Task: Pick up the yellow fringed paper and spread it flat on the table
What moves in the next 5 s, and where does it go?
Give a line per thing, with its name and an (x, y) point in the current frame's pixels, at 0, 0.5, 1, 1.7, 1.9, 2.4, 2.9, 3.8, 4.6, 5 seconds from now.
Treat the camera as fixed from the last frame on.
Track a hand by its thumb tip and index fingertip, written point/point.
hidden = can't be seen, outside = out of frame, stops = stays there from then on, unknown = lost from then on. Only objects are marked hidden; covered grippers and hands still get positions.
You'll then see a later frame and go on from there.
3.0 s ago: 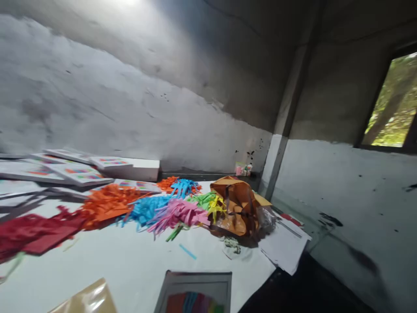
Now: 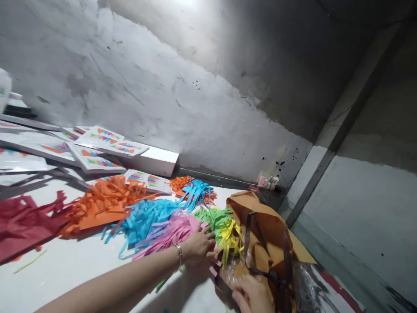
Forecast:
yellow fringed paper sheet: (229, 239) (216, 234) (224, 240) (221, 245) (222, 246) (218, 246) (213, 248) stops
stack of yellow fringed paper: (229, 236) (218, 231) (224, 236) (222, 244) (222, 244) (219, 241) (216, 240) (217, 240) stops
left hand: (216, 259)/(216, 248) (192, 234)/(189, 231) (217, 229)/(212, 231) (204, 247)/(204, 250) (200, 254)/(210, 249) (208, 244)/(208, 251) (209, 254)/(207, 260) (206, 255)/(209, 262) (204, 258)/(208, 267) (205, 255)/(205, 265)

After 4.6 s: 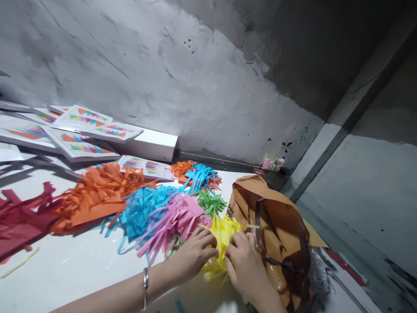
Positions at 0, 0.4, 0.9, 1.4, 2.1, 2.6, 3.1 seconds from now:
left hand: (213, 250)/(218, 259) (214, 247)/(215, 257) (215, 251)/(216, 261) (218, 264)/(217, 274) (217, 263)/(217, 273) (217, 263)/(218, 272) (220, 270)/(223, 272)
right hand: (230, 256)/(227, 261) (235, 260)/(228, 265) (227, 266)/(232, 276) (232, 262)/(235, 280) (232, 264)/(231, 277) (232, 263)/(233, 277) (231, 262)/(235, 276)

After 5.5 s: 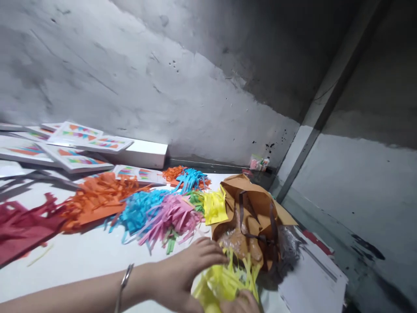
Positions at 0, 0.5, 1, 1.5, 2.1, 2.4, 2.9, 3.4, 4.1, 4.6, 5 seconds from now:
left hand: (209, 310)/(229, 265) outside/(158, 291) outside outside outside outside outside outside outside outside outside

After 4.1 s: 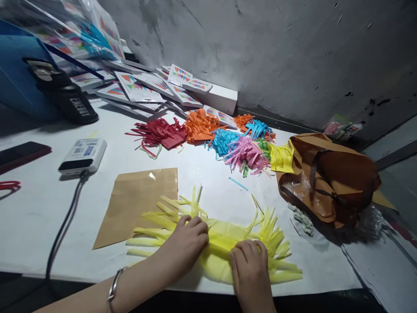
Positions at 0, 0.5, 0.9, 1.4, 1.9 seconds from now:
left hand: (205, 241)/(204, 248) (209, 233)/(210, 233) (211, 240)/(208, 249) (206, 232)/(206, 240) (214, 241)/(209, 248)
right hand: (235, 253)/(230, 256) (229, 246)/(223, 253) (228, 250)/(219, 254) (240, 237)/(237, 240) (221, 244)/(217, 251)

